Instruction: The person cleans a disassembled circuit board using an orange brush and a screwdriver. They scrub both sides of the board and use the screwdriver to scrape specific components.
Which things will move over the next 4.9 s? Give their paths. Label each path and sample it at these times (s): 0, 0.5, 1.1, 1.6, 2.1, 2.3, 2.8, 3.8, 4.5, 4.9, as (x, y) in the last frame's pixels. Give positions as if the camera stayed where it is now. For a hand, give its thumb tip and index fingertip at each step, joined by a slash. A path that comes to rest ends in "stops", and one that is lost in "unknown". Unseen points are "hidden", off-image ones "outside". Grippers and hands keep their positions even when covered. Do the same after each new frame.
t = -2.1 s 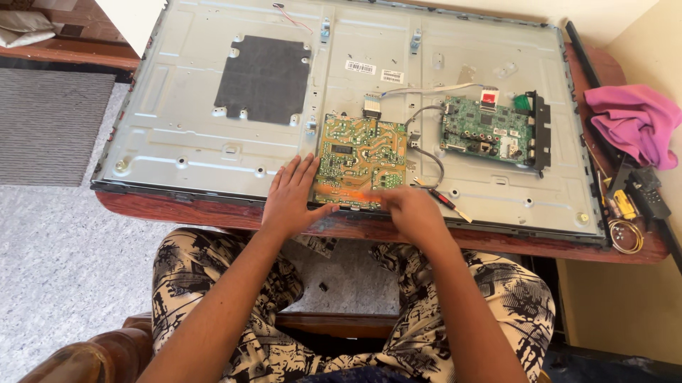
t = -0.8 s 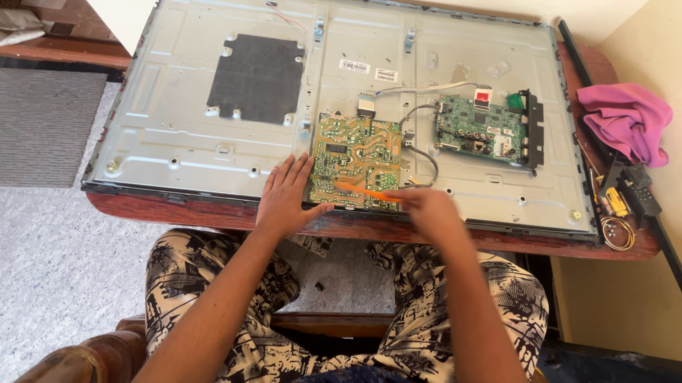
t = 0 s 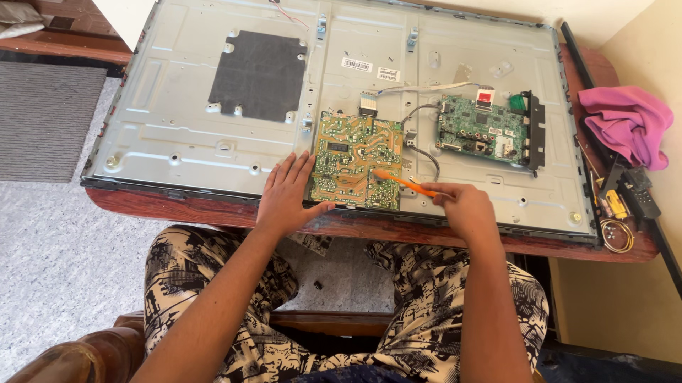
orange brush: (413, 186) (384, 185) (392, 189) (418, 163) (426, 178) (429, 187) (472, 183) (473, 192) stops
red and black screwdriver: (443, 202) (443, 202) (443, 202) (443, 202) (443, 202) (443, 202) (443, 202) (432, 196) (440, 164) (388, 143)
right hand: (447, 203)/(430, 186) (420, 197)/(398, 184) (427, 197)/(408, 185) (447, 185)/(431, 164) (456, 196)/(443, 178) (467, 202)/(443, 184) (496, 199)/(490, 185) (431, 207)/(438, 197) (442, 163)/(445, 157) (387, 138)/(385, 143)

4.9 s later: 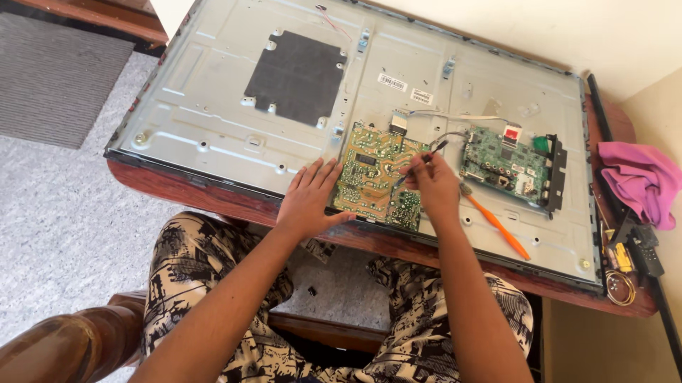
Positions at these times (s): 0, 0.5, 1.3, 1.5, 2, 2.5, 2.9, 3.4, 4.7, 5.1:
red and black screwdriver: (420, 163) (409, 164) (412, 162) (411, 166) (409, 167) (411, 161) (408, 165) (411, 163) (407, 173) (407, 178)
left hand: (354, 217)/(338, 161) (354, 216)/(340, 163) (357, 212)/(350, 169) (355, 211)/(350, 168) (363, 212)/(347, 170) (368, 223)/(369, 180) (369, 222)/(369, 179) unknown
right hand: (416, 157)/(412, 162) (401, 172)/(412, 162) (400, 170)/(411, 162) (398, 174)/(413, 166) (397, 176)/(411, 165) (400, 173)/(411, 164) (400, 171)/(411, 162) (400, 172)/(414, 167) (396, 182)/(407, 172) (397, 183)/(407, 175)

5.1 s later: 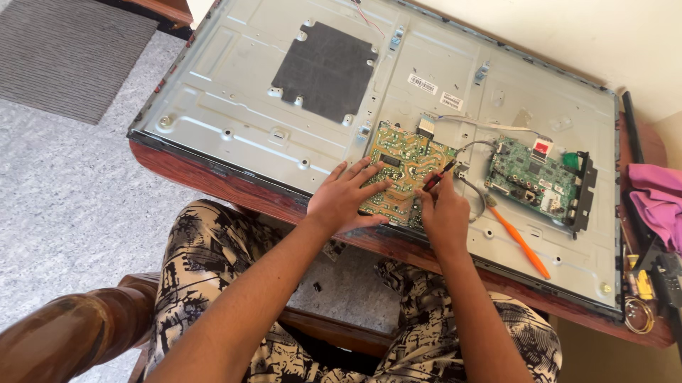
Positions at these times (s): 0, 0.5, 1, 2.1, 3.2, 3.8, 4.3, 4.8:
red and black screwdriver: (433, 182) (432, 174) (431, 174) (430, 179) (398, 187) (399, 186) (402, 181) (405, 183)
left hand: (387, 223)/(389, 179) (387, 225)/(390, 180) (386, 224)/(388, 179) (387, 227)/(382, 168) (387, 224)/(378, 162) stops
right hand: (419, 186)/(430, 178) (423, 185)/(433, 176) (418, 185)/(427, 176) (414, 187)/(428, 179) (389, 196)/(396, 187) (390, 195)/(396, 184) (394, 193)/(402, 182) (396, 196)/(399, 186)

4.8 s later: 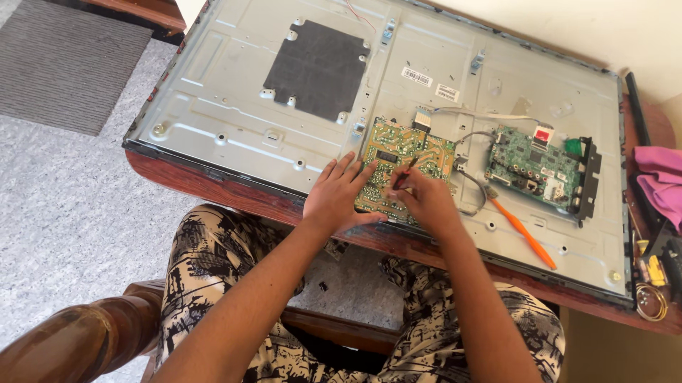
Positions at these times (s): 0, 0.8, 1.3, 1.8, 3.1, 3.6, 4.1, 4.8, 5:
red and black screwdriver: (401, 180) (400, 187) (395, 185) (391, 186) (379, 181) (376, 180) (371, 186) (365, 180) (367, 193)
left hand: (385, 222)/(373, 159) (386, 221)/(375, 158) (387, 221)/(375, 159) (386, 221)/(374, 159) (381, 223)/(372, 161) (376, 217)/(373, 160) (369, 213)/(366, 157) stops
right hand: (392, 193)/(395, 183) (394, 197)/(399, 183) (386, 197)/(396, 184) (386, 196)/(391, 183) (373, 190)/(380, 182) (367, 189)/(375, 183) (359, 191)/(368, 184) (358, 184)/(368, 180) (359, 200)/(368, 187)

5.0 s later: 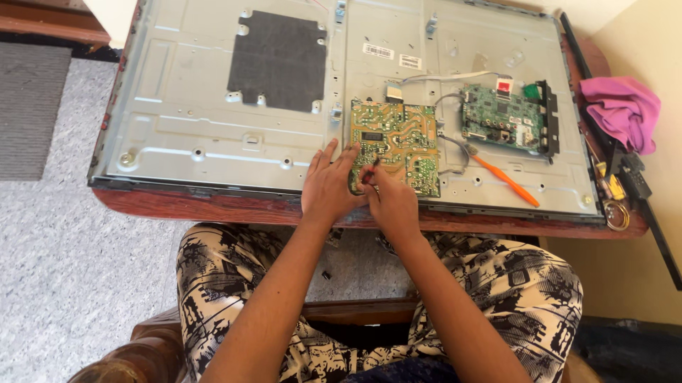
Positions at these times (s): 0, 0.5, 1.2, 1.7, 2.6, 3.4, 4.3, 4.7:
orange brush: (504, 178) (504, 178) (504, 178) (504, 178) (509, 156) (386, 199) (466, 195) (409, 195)
red and black screwdriver: (368, 176) (370, 172) (419, 173) (526, 167) (519, 174) (416, 205) (496, 200) (439, 197)
left hand: (369, 193)/(356, 141) (369, 194)/(355, 143) (382, 203)/(350, 140) (383, 205)/(348, 142) (348, 158)/(341, 138) (340, 152)/(343, 143) (344, 157)/(341, 141) (352, 165)/(344, 142)
right hand: (362, 184)/(367, 170) (366, 182)/(368, 172) (392, 175)/(405, 170) (506, 174)/(512, 167) (515, 171)/(507, 164) (406, 211)/(390, 194) (490, 209)/(474, 195) (437, 203)/(424, 194)

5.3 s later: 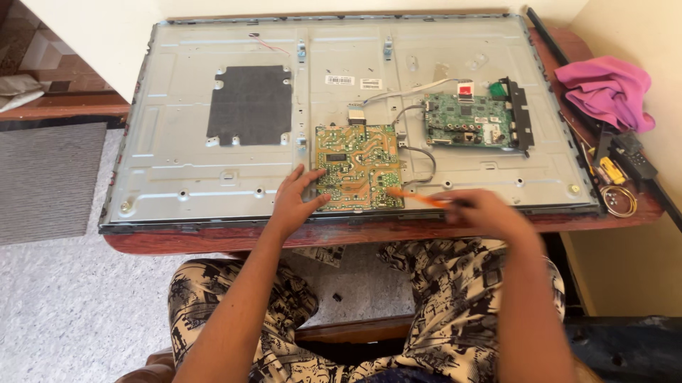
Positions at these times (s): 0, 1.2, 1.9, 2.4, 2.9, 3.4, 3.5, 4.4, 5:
orange brush: (426, 200) (460, 178) (447, 176) stops
red and black screwdriver: (460, 202) (476, 178) (428, 154) (387, 129) (374, 128) (377, 127) (373, 124) (399, 135) (393, 127)
left hand: (330, 199)/(321, 170) (341, 208)/(322, 167) (349, 223)/(334, 172) (348, 220)/(336, 175) (350, 216)/(337, 172) (352, 216)/(339, 172) stops
right hand: (457, 214)/(434, 202) (470, 184)/(474, 175) (420, 158)/(428, 151) (378, 141)/(384, 127) (372, 139)/(376, 123) (370, 139)/(374, 122) (370, 138)/(374, 122) (388, 143)/(397, 132) (387, 138)/(392, 126)

